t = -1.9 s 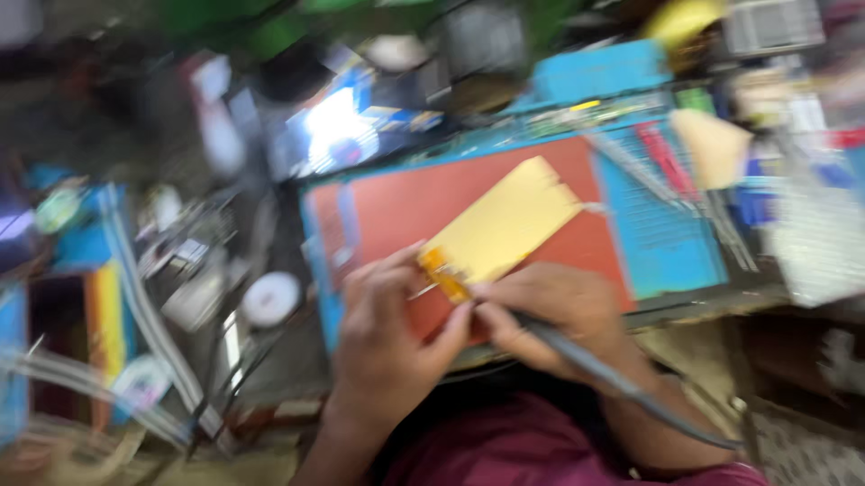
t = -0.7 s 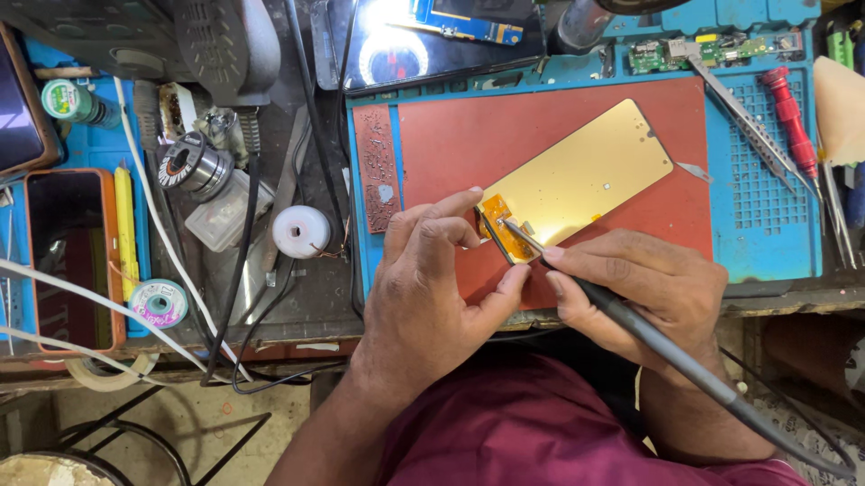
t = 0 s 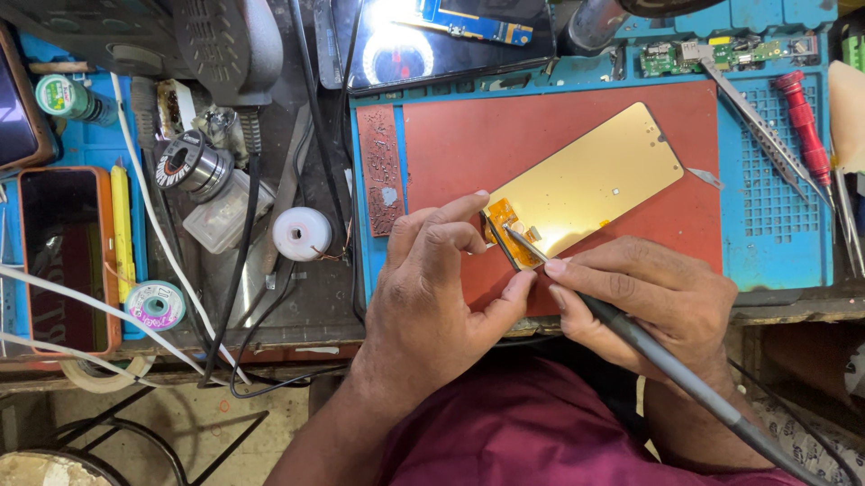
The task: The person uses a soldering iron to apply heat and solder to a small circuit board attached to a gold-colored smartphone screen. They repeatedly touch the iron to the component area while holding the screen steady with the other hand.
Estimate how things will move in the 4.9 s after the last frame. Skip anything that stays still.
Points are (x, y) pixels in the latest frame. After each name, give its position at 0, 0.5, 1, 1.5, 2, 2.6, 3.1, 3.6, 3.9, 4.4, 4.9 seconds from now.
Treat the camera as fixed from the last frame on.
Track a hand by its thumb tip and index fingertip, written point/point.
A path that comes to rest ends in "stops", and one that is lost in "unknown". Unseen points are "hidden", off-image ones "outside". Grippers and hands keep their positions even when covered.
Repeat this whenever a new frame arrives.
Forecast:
soldering iron with dark handle: (635, 337) (574, 394) (553, 446) (519, 471) (520, 453) (561, 363) (581, 301) (606, 276) (614, 270) (595, 270) (575, 282)
left hand: (525, 278)/(479, 237) (485, 334)/(440, 305) (467, 389)/(425, 368) (444, 412)/(402, 395) (444, 393)/(403, 375) (479, 316)/(442, 291) (503, 264)/(466, 234) (525, 240)/(490, 205) (528, 235)/(495, 203) (516, 238)/(481, 206) (500, 246)/(464, 217)
right hand: (563, 290)/(564, 259) (519, 345)/(517, 321) (499, 399)/(498, 380) (474, 425)/(472, 405) (472, 404)/(472, 388) (506, 323)/(511, 301) (532, 272)/(538, 246) (552, 247)/(558, 223) (555, 241)/(561, 217) (543, 243)/(545, 218) (522, 251)/(525, 227)

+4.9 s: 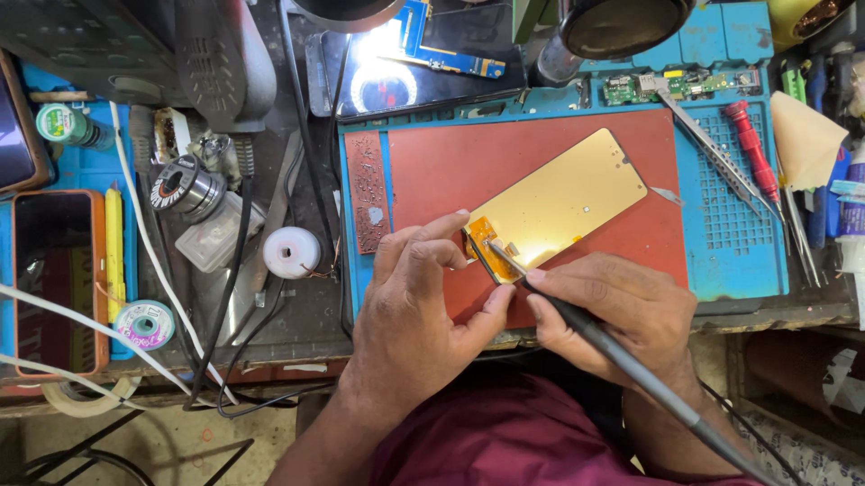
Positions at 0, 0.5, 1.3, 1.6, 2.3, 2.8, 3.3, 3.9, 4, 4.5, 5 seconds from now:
soldering iron with dark handle: (605, 344) (626, 344) (653, 313) (624, 250) (604, 254) (519, 235) (486, 257) (462, 215) (454, 231) (581, 135) (451, 189)
left hand: (504, 292)/(458, 257) (513, 292)/(471, 255) (500, 264)/(453, 228) (482, 227)/(434, 186) (424, 234)/(366, 190) (380, 222)/(308, 179) (351, 230)/(270, 190) (336, 224)/(261, 180) (334, 219)/(259, 175) (360, 210)/(282, 167) (346, 203)/(269, 156)
right hand: (533, 299)/(537, 270) (544, 296)/(549, 269) (560, 267)/(566, 239) (533, 217)/(538, 188) (548, 244)/(544, 223) (434, 225)/(432, 206) (405, 225)/(406, 199) (436, 166)/(413, 139) (435, 185)/(408, 149) (538, 90)/(536, 65) (376, 215)/(414, 126)

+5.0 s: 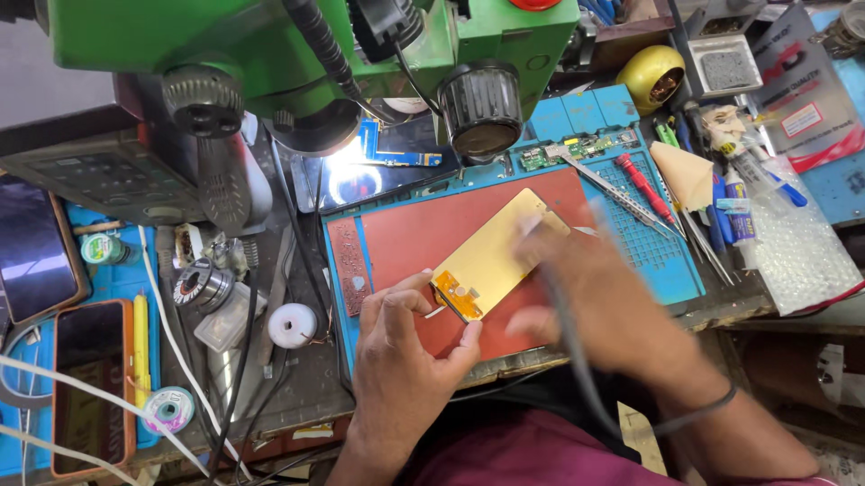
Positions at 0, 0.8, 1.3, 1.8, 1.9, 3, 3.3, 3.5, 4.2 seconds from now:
soldering iron with dark handle: (561, 308) (516, 371) (575, 283) (592, 302) (603, 297) (560, 313) (557, 324) (557, 327) (573, 337)
left hand: (473, 328)/(424, 306) (442, 324)/(399, 299) (511, 284)/(486, 232) (463, 312)/(410, 262) (458, 305)/(403, 255) (446, 316)/(388, 254) (448, 323)/(390, 261) (450, 327)/(392, 265) (462, 336)/(407, 276)
right hand: (506, 336)/(517, 261) (478, 396)/(470, 286) (521, 304)/(534, 217) (528, 282)/(521, 253) (547, 280)/(532, 253) (478, 294)/(476, 276) (482, 301)/(479, 282) (484, 307)/(481, 286) (492, 315)/(492, 292)

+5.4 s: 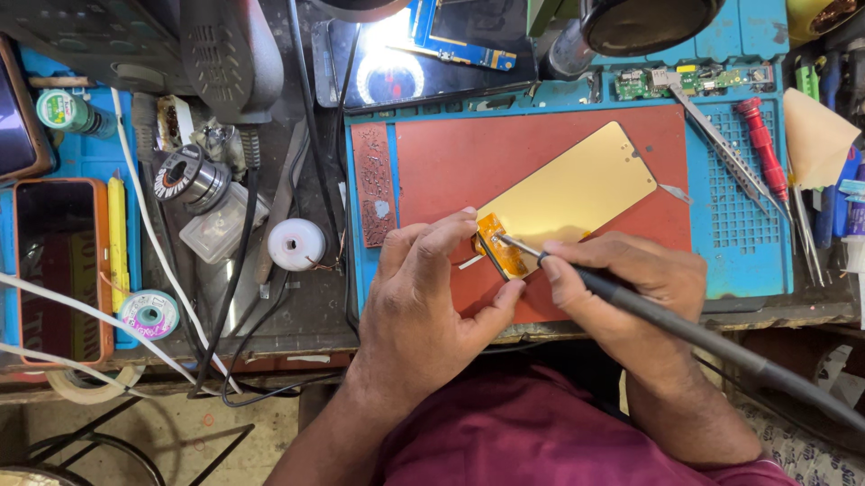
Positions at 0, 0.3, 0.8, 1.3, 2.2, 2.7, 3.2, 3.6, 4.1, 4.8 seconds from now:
soldering iron with dark handle: (651, 312) (650, 305) (606, 312) (608, 310) (599, 306) (588, 298) (652, 357) outside (838, 341) (660, 275)
flux syringe with white label: hidden hidden hidden hidden hidden hidden outside outside (835, 140) (553, 202)
left hand: (513, 289)/(472, 216) (515, 285)/(474, 214) (489, 291)/(443, 216) (485, 294)/(438, 221) (483, 293)/(437, 222) (472, 289)/(423, 216) (459, 278)/(413, 220) (462, 271)/(417, 209) (474, 259)/(422, 184) (491, 243)/(442, 165)
right hand: (553, 264)/(558, 244) (560, 260)/(565, 240) (533, 270)/(535, 248) (524, 268)/(529, 246) (520, 263)/(524, 236) (509, 259)/(513, 231) (577, 294)/(577, 271) (845, 162)/outside (803, 207)/(848, 201) (609, 211)/(652, 215)

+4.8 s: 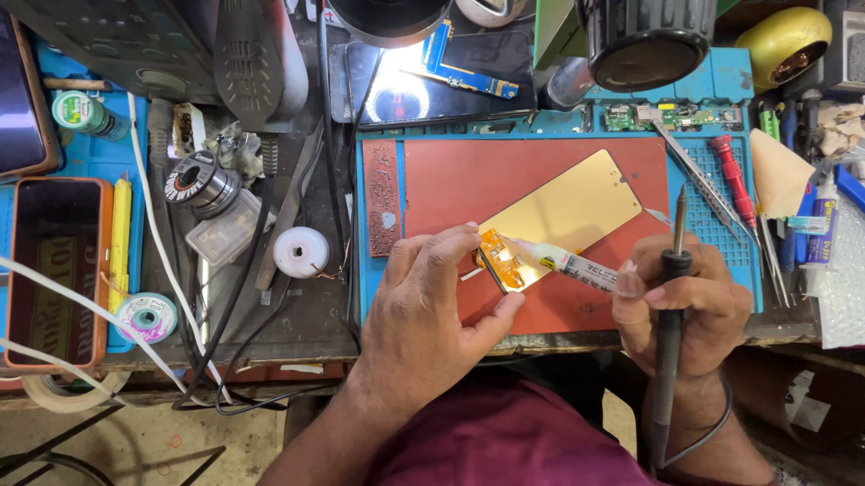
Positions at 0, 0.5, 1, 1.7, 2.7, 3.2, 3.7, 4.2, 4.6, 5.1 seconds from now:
soldering iron with dark handle: (669, 337) (661, 328) (660, 319) (836, 291) (659, 336) (662, 343) (650, 351) (638, 360) (631, 368) (634, 379)
flux syringe with white label: (574, 267) (574, 259) (575, 251) (830, 146) (837, 189) stops
left hand: (513, 299)/(474, 230) (518, 291)/(479, 221) (520, 280)/(481, 211) (536, 284)/(503, 215) (552, 303)/(520, 234) (553, 310)/(519, 243) (546, 319)/(511, 252) (537, 325)/(502, 262) (529, 334)/(494, 268) (528, 341)/(496, 277)
right hand: (621, 274)/(662, 282) (615, 266)/(650, 280) (614, 260)/(648, 276) (805, 191)/(814, 187) (584, 292)/(586, 260) (584, 298)/(586, 269) (576, 309)/(578, 279) (567, 317)/(571, 287) (558, 324)/(561, 294) (565, 336)/(566, 311)

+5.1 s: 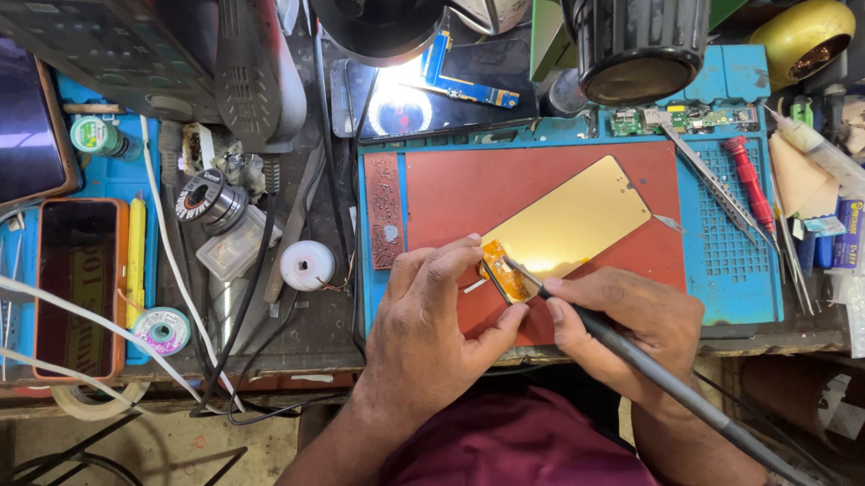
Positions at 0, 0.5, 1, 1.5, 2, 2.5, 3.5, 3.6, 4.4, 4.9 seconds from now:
soldering iron with dark handle: (624, 348) (619, 356) (625, 358) (629, 354) (665, 344) (648, 317) (648, 302) (649, 301) (645, 304) (654, 301)
left hand: (516, 312)/(478, 243) (518, 314)/(479, 248) (522, 313)/(481, 246) (527, 311)/(489, 242) (529, 303)/(491, 236) (531, 295)/(494, 224) (531, 286)/(492, 217) (531, 286)/(494, 216) (533, 282)/(496, 212) (536, 280)/(500, 210)
right hand: (554, 307)/(555, 281) (550, 313)/(555, 285) (554, 317)/(556, 289) (558, 313)/(560, 286) (582, 300)/(584, 272) (570, 285)/(575, 258) (569, 270)/(576, 247) (569, 270)/(576, 247) (568, 273)/(575, 249) (578, 266)/(584, 246)

